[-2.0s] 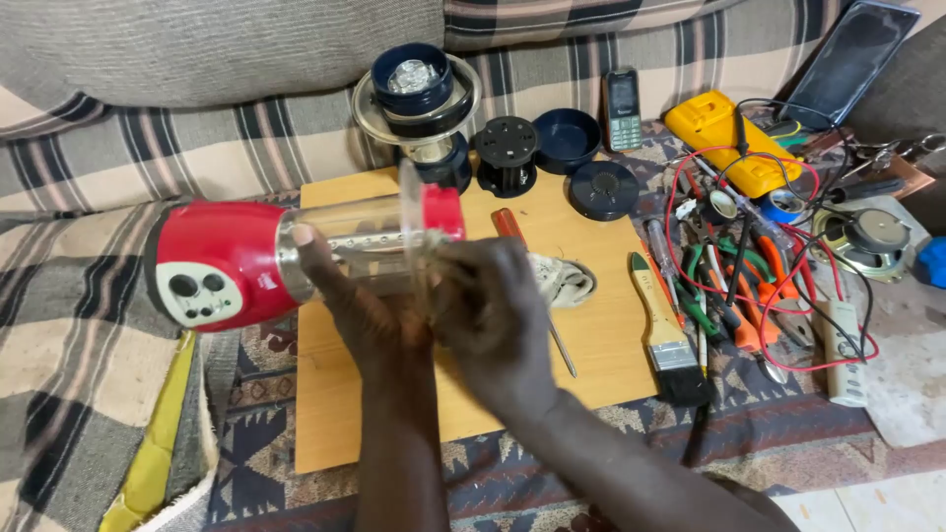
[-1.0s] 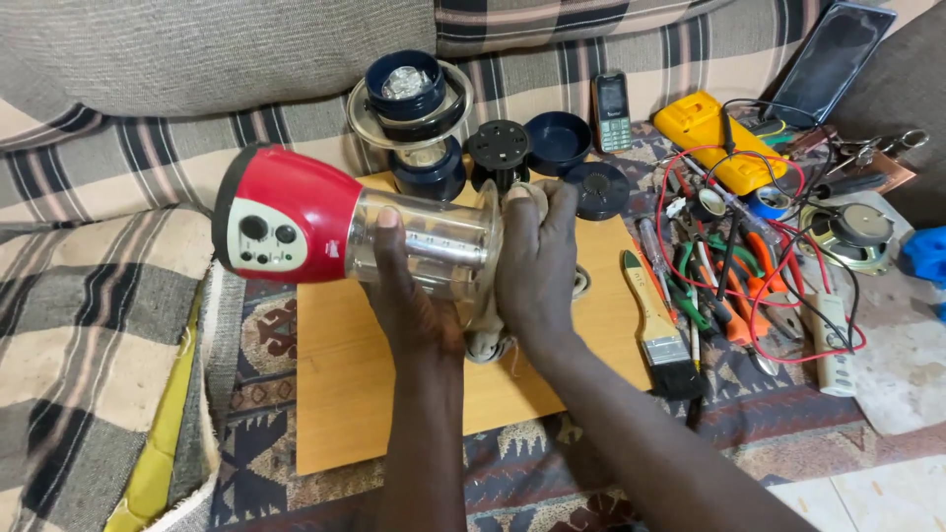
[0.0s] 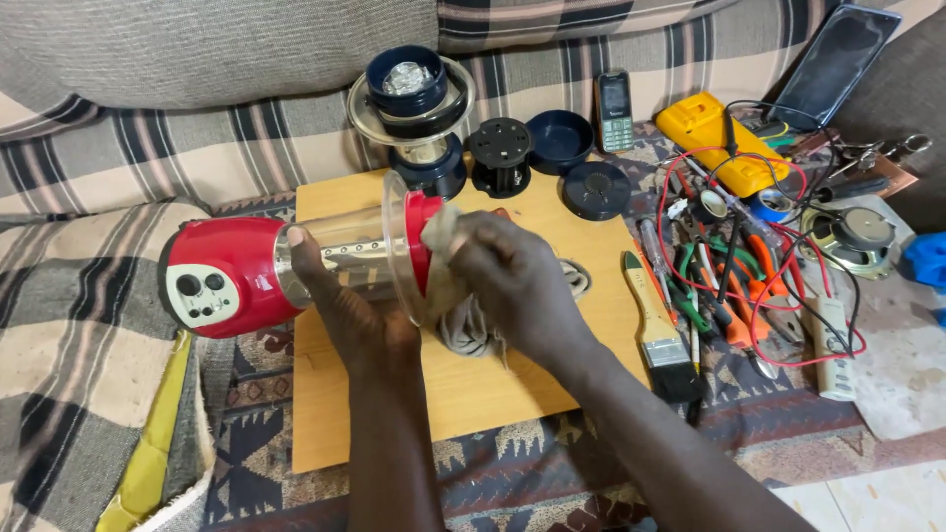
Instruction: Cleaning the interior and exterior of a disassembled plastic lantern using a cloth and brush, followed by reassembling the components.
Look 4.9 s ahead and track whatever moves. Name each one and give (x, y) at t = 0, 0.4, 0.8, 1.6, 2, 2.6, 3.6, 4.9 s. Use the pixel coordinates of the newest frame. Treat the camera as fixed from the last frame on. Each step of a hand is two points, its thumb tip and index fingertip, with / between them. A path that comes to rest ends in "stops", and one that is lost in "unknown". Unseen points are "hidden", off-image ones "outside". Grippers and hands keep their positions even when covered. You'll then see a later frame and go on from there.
red lantern with clear globe: (303, 263) (296, 271) (302, 268) (312, 245) (316, 243) (290, 241) (302, 251) (324, 257)
grey-beige cleaning cloth: (455, 284) (462, 290) (438, 268) (474, 244) (460, 245) (455, 238) (462, 229) (456, 228)
left hand: (297, 210)/(328, 189) (292, 231)/(322, 199) (287, 226)/(315, 202) (320, 212)/(339, 205) (315, 209)/(352, 202) (302, 210)/(318, 196) (297, 201)/(322, 200) (288, 236)/(342, 192)
right hand: (448, 249)/(448, 246) (465, 260)/(440, 235) (448, 267)/(440, 229) (453, 234)/(470, 204) (439, 261)/(473, 189) (444, 255)/(460, 190) (450, 247)/(461, 188) (433, 229)/(451, 192)

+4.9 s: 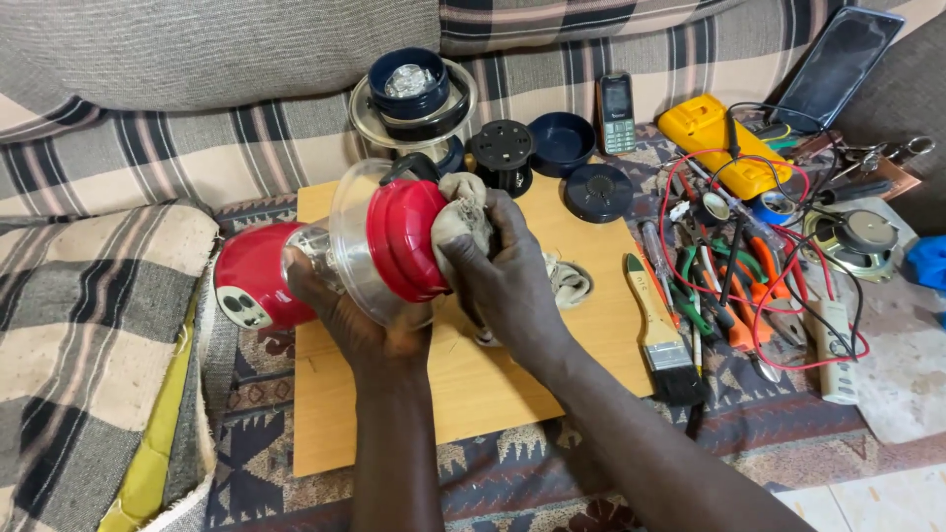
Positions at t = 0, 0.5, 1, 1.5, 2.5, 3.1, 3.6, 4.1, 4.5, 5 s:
red lantern with clear globe: (328, 259) (308, 264) (319, 257) (331, 253) (313, 243) (303, 235) (320, 216) (284, 224) (274, 235) (302, 228)
grey-beige cleaning cloth: (461, 229) (432, 246) (452, 253) (479, 249) (476, 232) (483, 225) (502, 256) (502, 277) (475, 285) (486, 284)
left hand: (293, 237)/(346, 194) (270, 246)/(343, 192) (269, 242)/(327, 190) (270, 237)/(315, 182) (296, 206)/(303, 173) (277, 247)/(322, 182) (298, 215)/(332, 181) (277, 229)/(291, 192) (291, 222)/(298, 193) (322, 209)/(321, 178)
right hand: (438, 230)/(456, 194) (400, 297)/(440, 195) (434, 275)/(445, 192) (448, 253)/(445, 207) (392, 282)/(446, 229) (432, 287)/(466, 188) (522, 189)/(500, 179) (498, 220)/(479, 225) (477, 244)/(461, 238) (460, 235)/(473, 202)

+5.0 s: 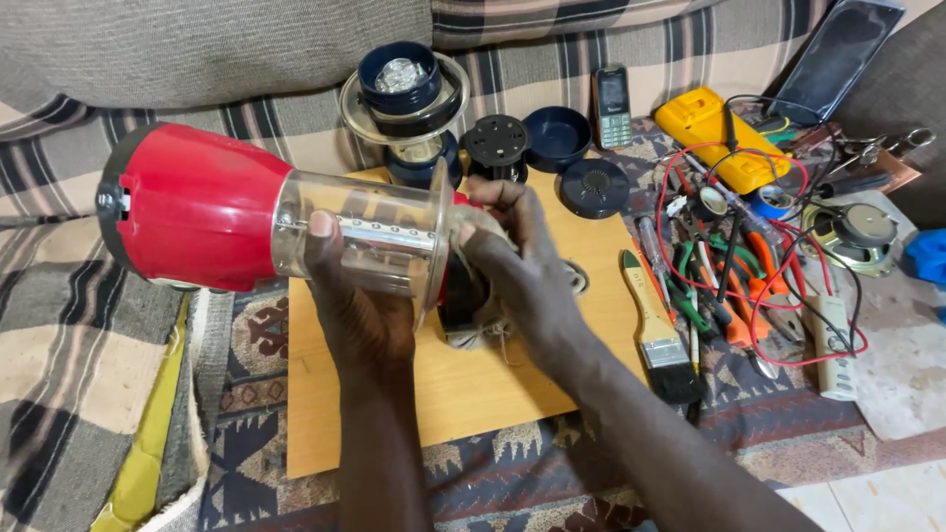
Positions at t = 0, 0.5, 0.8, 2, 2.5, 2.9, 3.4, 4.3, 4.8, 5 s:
red lantern with clear globe: (293, 225) (310, 218) (332, 210) (314, 224) (327, 212) (289, 240) (292, 232) (287, 231) (278, 241) (266, 250)
grey-beige cleaning cloth: (480, 281) (479, 280) (505, 281) (464, 272) (498, 274) (449, 308) (450, 310) (486, 286) (462, 314) (449, 350)
left hand: (313, 205)/(312, 174) (338, 214)/(348, 170) (358, 215)/(355, 168) (318, 225)/(371, 182) (352, 196)/(345, 162) (312, 211)/(321, 202) (332, 194)/(309, 189) (302, 213)/(317, 191) (304, 210)/(315, 192) (284, 208)/(301, 186)
right hand: (454, 231)/(468, 197) (485, 238)/(469, 194) (506, 215)/(494, 212) (428, 247)/(449, 236) (506, 187)/(502, 204) (440, 252)/(449, 253) (458, 251)/(463, 249) (479, 207)/(481, 201) (437, 264)/(443, 245) (427, 305)/(424, 293)

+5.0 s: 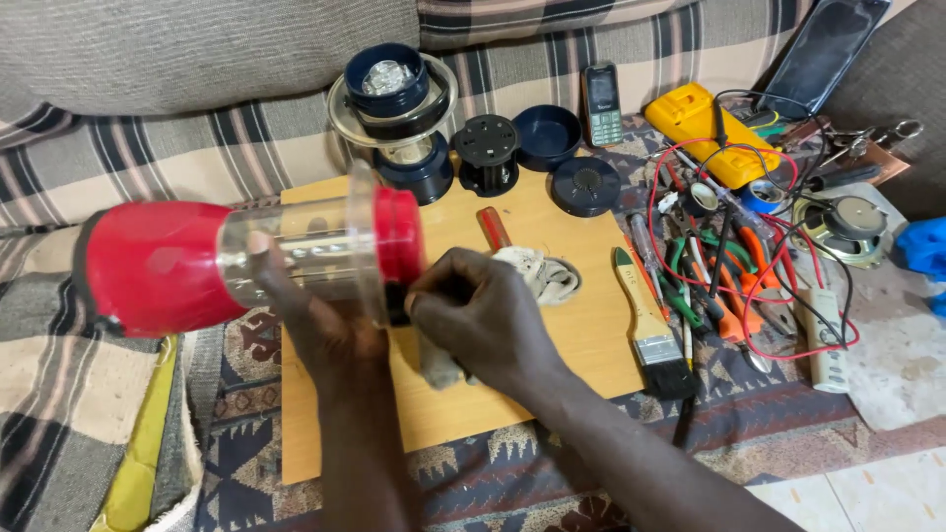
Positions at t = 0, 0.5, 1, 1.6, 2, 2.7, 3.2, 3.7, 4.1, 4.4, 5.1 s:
red lantern with clear globe: (251, 259) (251, 254) (259, 253) (268, 256) (278, 258) (286, 261) (293, 259) stops
grey-beige cleaning cloth: (439, 355) (459, 366) (463, 367) (475, 364) stops
stained white cloth: (541, 275) (541, 275) (541, 275) (488, 298) (499, 282) (505, 286) (519, 286) (516, 286) (500, 295) (509, 298) (509, 298)
paintbrush with green-tipped wooden handle: (649, 324) (649, 324) (649, 324) (649, 324) (649, 324) (649, 324) (649, 324) (649, 324) (649, 324) (641, 301) (626, 255)
left hand: (267, 216)/(286, 192) (282, 232)/(280, 208) (281, 230)/(279, 206) (281, 231)/(282, 206) (285, 229)/(286, 205) (289, 225)/(293, 203) (297, 221)/(300, 201) (300, 218)/(304, 201) stops
right hand: (416, 310)/(413, 297) (439, 306)/(441, 294) (437, 305)/(444, 293) (483, 284)/(489, 281) (525, 290)/(532, 247) (493, 303)/(507, 257) (501, 307)/(508, 257) (489, 310)/(502, 262) (464, 325)/(474, 273) (584, 290)/(595, 249) (598, 221)/(599, 218)

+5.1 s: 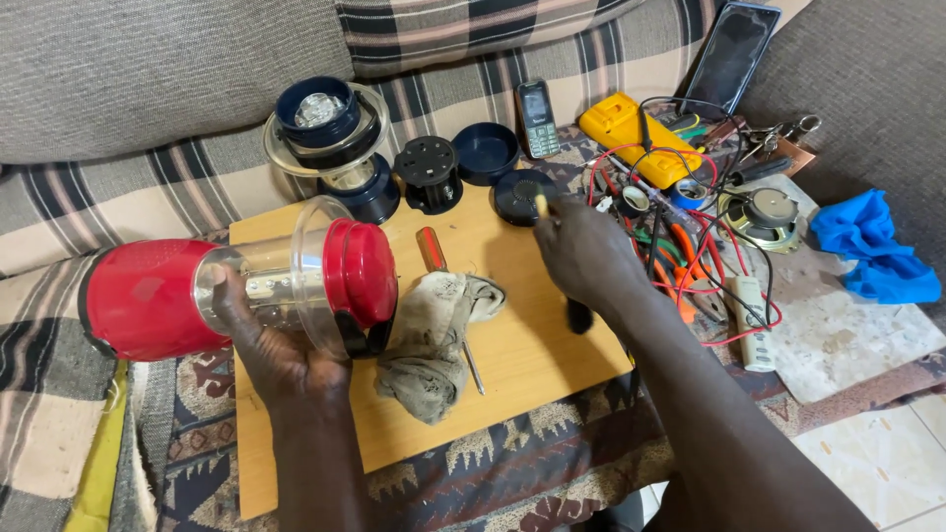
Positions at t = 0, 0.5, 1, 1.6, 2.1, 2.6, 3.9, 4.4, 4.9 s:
red lantern with clear globe: (238, 290) (231, 291) (229, 287) (223, 282) (228, 275) (230, 276) (249, 267) (246, 270) (239, 275)
paintbrush with green-tipped wooden handle: (560, 259) (496, 225) (487, 214) (446, 237) (443, 231) (446, 247) (612, 186) (588, 170) (495, 205)
left hand: (235, 244)/(247, 233) (228, 243)/(249, 237) (223, 247)/(285, 221) (238, 239)/(250, 222) (244, 256)/(261, 239) (248, 255)/(263, 236) (260, 250)/(279, 240) (248, 243)/(272, 230) (230, 259)/(260, 230)
right hand: (539, 228)/(542, 225) (510, 179)/(490, 218) (455, 212)/(443, 200) (419, 245)/(399, 227) (414, 230)/(397, 219) (395, 261)/(394, 238) (609, 172)/(599, 194) (550, 168)/(579, 169) (438, 202)/(443, 192)

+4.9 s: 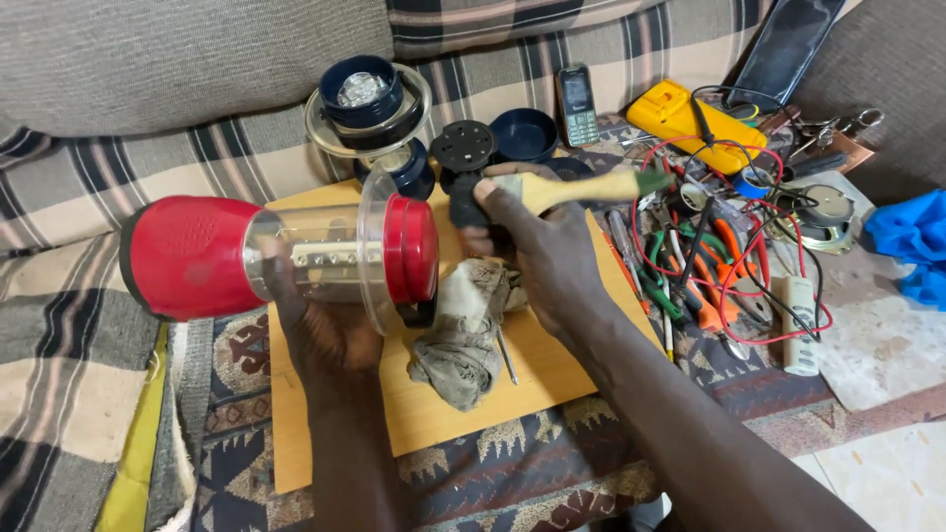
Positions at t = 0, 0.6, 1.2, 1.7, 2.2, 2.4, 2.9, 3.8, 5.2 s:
red lantern with clear globe: (278, 256) (244, 268) (247, 265) (286, 242) (306, 239) (290, 245) (308, 241) (311, 250) (287, 242)
paintbrush with green-tipped wooden handle: (544, 194) (476, 237) (475, 252) (523, 211) (527, 200) (510, 220) (520, 202) (511, 211) (491, 249)
left hand: (271, 240)/(297, 212) (252, 246)/(258, 228) (255, 239)/(260, 221) (287, 241)/(318, 204) (302, 230)/(324, 200) (298, 231)/(316, 201) (297, 238)/(337, 207) (286, 229)/(327, 213) (314, 239)/(324, 215)
right hand: (481, 189)/(484, 179) (407, 266)/(415, 251) (417, 283)/(422, 268) (464, 240)/(461, 246) (463, 229)/(465, 229) (455, 252)/(457, 253) (463, 231)/(466, 235) (437, 251)/(438, 220) (445, 248)/(443, 228)

